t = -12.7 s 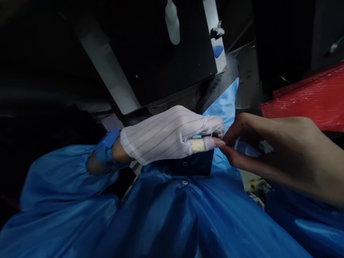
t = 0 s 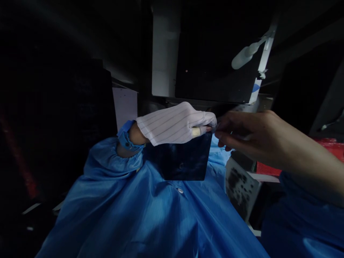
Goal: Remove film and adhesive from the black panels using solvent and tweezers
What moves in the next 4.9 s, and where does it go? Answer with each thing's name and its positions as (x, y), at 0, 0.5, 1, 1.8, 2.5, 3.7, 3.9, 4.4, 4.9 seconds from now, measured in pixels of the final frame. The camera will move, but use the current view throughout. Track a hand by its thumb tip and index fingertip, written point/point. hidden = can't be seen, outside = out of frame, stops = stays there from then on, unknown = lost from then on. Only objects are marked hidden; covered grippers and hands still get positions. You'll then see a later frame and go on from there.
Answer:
black glossy panel: (183, 156) (183, 159) (187, 163) (196, 170) (197, 170) (195, 169) stops
right hand: (214, 132)/(217, 130) (218, 140)/(218, 143) (220, 150)/(222, 156) (221, 157)/(223, 164) (222, 159)/(223, 167) (219, 159)/(220, 168) (219, 161)/(220, 169) (216, 163)/(216, 170) (215, 164)/(219, 173)

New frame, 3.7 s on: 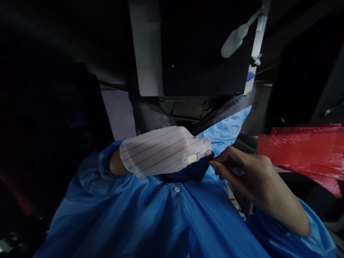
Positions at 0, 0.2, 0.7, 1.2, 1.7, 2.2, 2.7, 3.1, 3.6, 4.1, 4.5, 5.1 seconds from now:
black glossy panel: (187, 172) (187, 172) (187, 171) (187, 170) (187, 169) (187, 169) (187, 169) (200, 181) (199, 182) (189, 169) (201, 148) (182, 45)
right hand: (211, 160)/(214, 169) (212, 162)/(214, 170) (209, 164)/(210, 170) (209, 165)/(213, 173) (209, 165)/(214, 174) (209, 165)/(213, 174) (210, 179)/(210, 165) (214, 167)/(207, 171) (213, 169)/(221, 186) (227, 163)/(235, 183) (270, 138)/(243, 158) unknown

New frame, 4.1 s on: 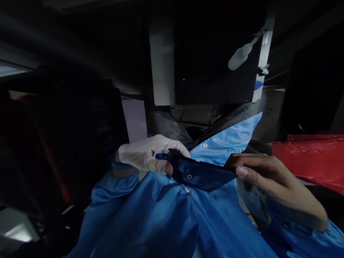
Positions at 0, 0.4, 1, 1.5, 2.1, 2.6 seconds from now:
black glossy panel: (198, 172) (209, 153) (193, 76) (190, 83) (192, 104) (198, 104)
left hand: (185, 165)/(189, 162) (185, 139)/(180, 140) (158, 78)/(162, 77) (174, 75)/(163, 84) (180, 81)/(167, 102) (190, 113)/(187, 101)
right hand: (232, 166)/(242, 188) (264, 145)/(247, 163) (261, 42)/(228, 65) (220, 72)/(212, 79) (193, 86)/(203, 109) (193, 80)/(204, 111)

